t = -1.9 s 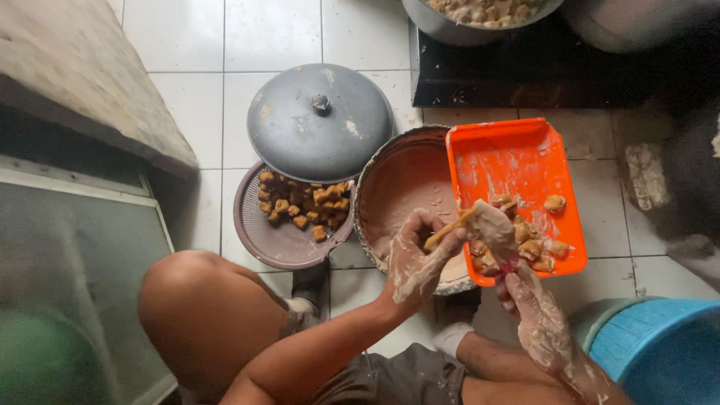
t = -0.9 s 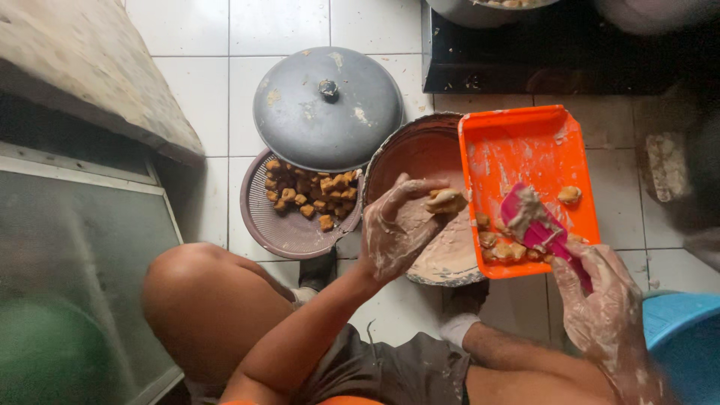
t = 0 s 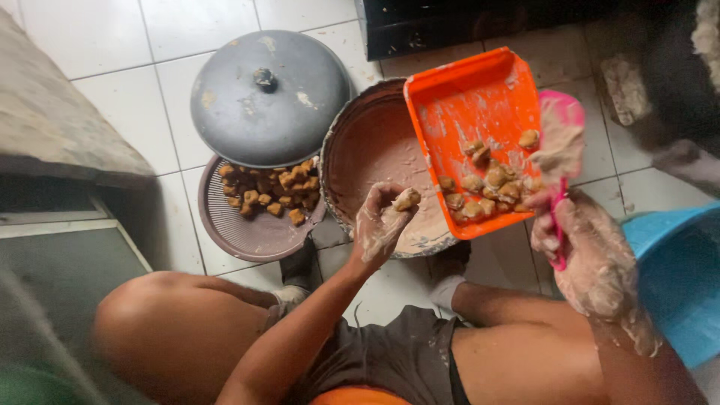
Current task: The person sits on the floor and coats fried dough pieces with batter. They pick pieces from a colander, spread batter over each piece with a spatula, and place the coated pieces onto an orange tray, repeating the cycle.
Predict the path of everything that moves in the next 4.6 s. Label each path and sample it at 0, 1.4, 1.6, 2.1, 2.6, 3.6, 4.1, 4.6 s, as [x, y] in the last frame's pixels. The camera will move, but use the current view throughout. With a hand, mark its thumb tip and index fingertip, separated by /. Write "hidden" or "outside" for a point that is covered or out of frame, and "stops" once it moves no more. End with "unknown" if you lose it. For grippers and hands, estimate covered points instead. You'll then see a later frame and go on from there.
pink spatula: [558, 163] [382, 234] [386, 240] [431, 198] [501, 205] [485, 191] [488, 183] [489, 192]
fried dough piece: [296, 216] [296, 216] [296, 216] [303, 218] [309, 219] [464, 229] stops
left hand: [412, 210]/[402, 195] [361, 240]/[363, 232] [359, 240]/[363, 231] [302, 203]/[298, 198] [314, 219]/[299, 209] [468, 235]/[478, 220] [453, 243]/[462, 223] [452, 243]/[460, 228]
right hand: [572, 208]/[542, 208] [390, 242]/[381, 232] [398, 250]/[395, 242] [452, 211]/[441, 218] [519, 231]/[505, 232] [466, 255]/[476, 225] [463, 241]/[474, 219] [467, 249]/[477, 225]

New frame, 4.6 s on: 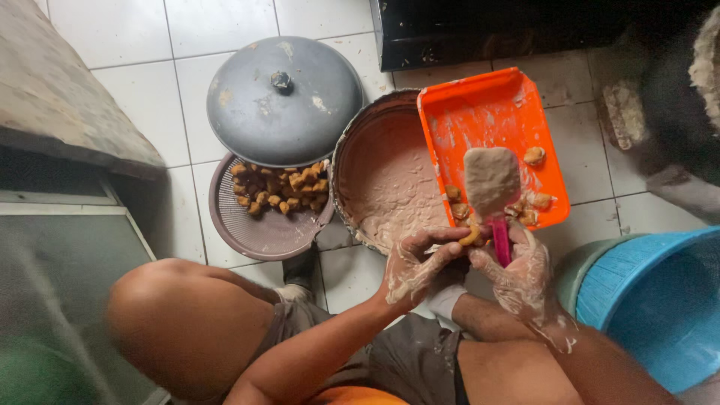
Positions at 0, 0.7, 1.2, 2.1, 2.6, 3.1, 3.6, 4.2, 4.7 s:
pink spatula: [495, 202] [499, 202] [503, 195] [495, 194] [493, 192] [503, 194] [465, 222] [477, 221] [467, 235]
fried dough piece: [471, 234] [468, 251] [464, 240] [460, 239] [467, 256] [454, 227] [443, 223] [428, 218] [396, 201]
left hand: [457, 248]/[466, 235] [456, 263]/[453, 247] [452, 251]/[453, 241] [448, 243]/[457, 232] [460, 249]/[458, 251] [442, 224]/[445, 222] [431, 225]/[434, 197] [432, 237]/[424, 188] [393, 200]/[389, 177]
right hand: [471, 256]/[481, 234] [476, 259]/[477, 242] [472, 258]/[478, 237] [477, 253]/[477, 237] [472, 240]/[473, 236] [493, 236]/[481, 239] [484, 244]/[478, 234] [503, 247]/[520, 240] [490, 263]/[499, 248]

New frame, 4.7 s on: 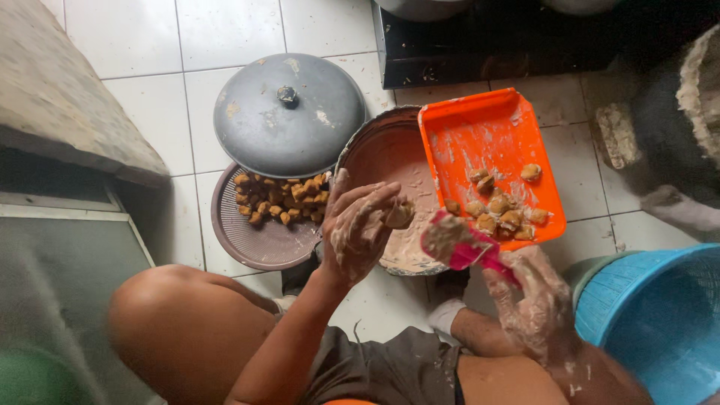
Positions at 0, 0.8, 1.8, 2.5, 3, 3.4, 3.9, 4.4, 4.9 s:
pink spatula: [467, 246] [557, 203] [404, 249] [371, 227] [461, 221] [504, 238] [524, 208] [523, 203] [521, 194]
fried dough piece: [398, 211] [422, 231] hidden hidden hidden hidden hidden hidden hidden
left hand: [395, 211]/[392, 188] [420, 244]/[407, 200] [283, 215]/[263, 207] [302, 220]/[287, 219] [275, 215]/[253, 206] [295, 223]/[263, 221] [293, 197]/[288, 206] [462, 151]/[467, 130] [481, 242]/[481, 223]
right hand: [489, 274]/[498, 260] [570, 243]/[545, 245] [433, 261]/[426, 246] [381, 239]/[377, 235] [482, 244]/[478, 245] [524, 263]/[515, 266] [531, 244]/[526, 242] [539, 223]/[546, 231] [476, 252]/[496, 228]

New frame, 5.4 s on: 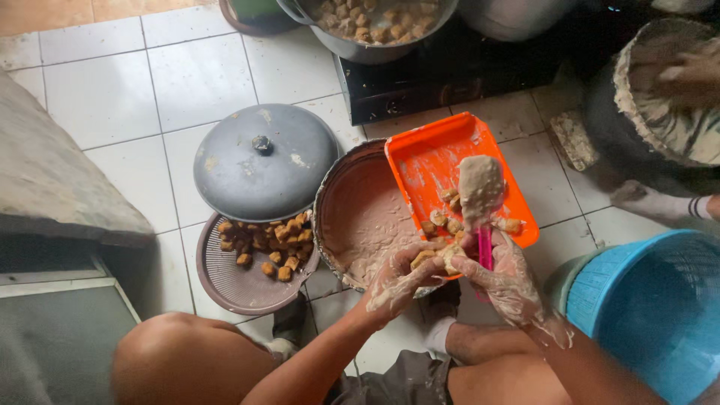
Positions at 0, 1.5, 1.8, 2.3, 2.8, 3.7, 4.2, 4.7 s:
pink spatula: [481, 208] [465, 248] [432, 257] [438, 264] [435, 248] [509, 216] [464, 236] [375, 266]
fried dough piece: [441, 259] [392, 217] [414, 229] [406, 240] [393, 245] [419, 244] hidden hidden
left hand: [436, 261]/[442, 252] [389, 223]/[382, 203] [393, 235]/[396, 213] [411, 252]/[408, 221] [401, 254]/[389, 236] [426, 251]/[423, 231] [354, 219]/[346, 207] [321, 249]/[318, 241]
right hand: [458, 262]/[467, 245] [488, 269]/[492, 257] [459, 279]/[467, 260] [460, 283]/[458, 278] [456, 272]/[445, 269] [532, 240]/[499, 262] [486, 259]/[471, 269] [392, 269]/[388, 263]

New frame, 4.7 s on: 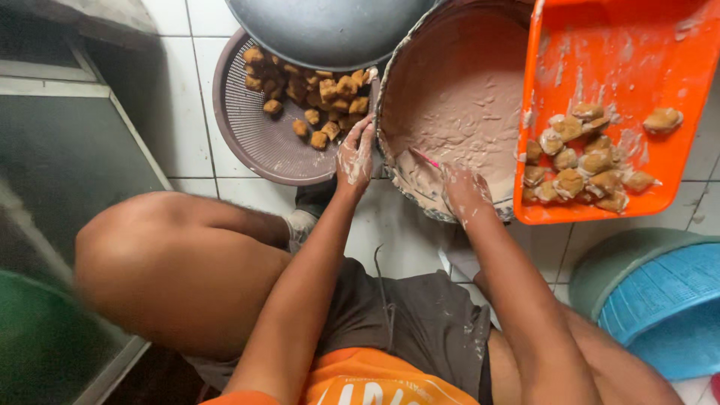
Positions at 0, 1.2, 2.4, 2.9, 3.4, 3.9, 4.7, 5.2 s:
pink spatula: [425, 161] [560, 186] [628, 171] [607, 179] [578, 182] [564, 178] [622, 185] [649, 171]
fried dough piece: hidden hidden [533, 229] [515, 163] [519, 162] [520, 193] [519, 176] [499, 159]
left hand: [371, 125]/[368, 112] [327, 122]/[320, 128] [550, 252]/[555, 236] [515, 169]/[506, 164] [523, 177]/[511, 172] [534, 203]/[550, 146] [524, 200]/[524, 163] [500, 183]/[500, 147]
right hand: [445, 173]/[441, 162] [572, 231]/[562, 226] [573, 237]/[579, 209] [624, 221]/[575, 222] [609, 220]/[546, 215] [592, 217]/[593, 196] [640, 226]/[670, 210] [650, 220]/[635, 206]

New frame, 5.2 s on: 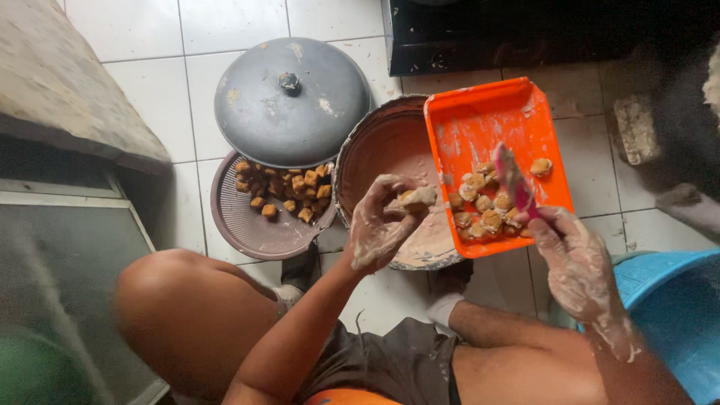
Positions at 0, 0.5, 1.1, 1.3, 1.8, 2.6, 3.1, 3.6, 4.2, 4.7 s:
pink spatula: [518, 191] [538, 195] [504, 200] [443, 215] [390, 223] [437, 211] [489, 199] [467, 202] [475, 191] [472, 192]
fried dough piece: hidden hidden hidden hidden hidden hidden [466, 245] [451, 242] [456, 234] [425, 214]
left hand: [421, 215]/[414, 191] [482, 225]/[499, 184] [367, 204]/[362, 187] [308, 195]/[299, 182] [316, 211]/[307, 201] [297, 191]/[288, 182] [459, 246]/[466, 237] [442, 244]/[437, 236] [442, 234]/[447, 228] [422, 214]/[426, 212]
right hand: [530, 224]/[522, 219] [553, 234]/[536, 225] [507, 238]/[500, 235] [462, 244]/[460, 236] [397, 231]/[400, 222] [460, 234]/[457, 238] [471, 260]/[477, 236] [448, 260]/[472, 233] [476, 241]/[465, 232] [470, 240]/[472, 231]

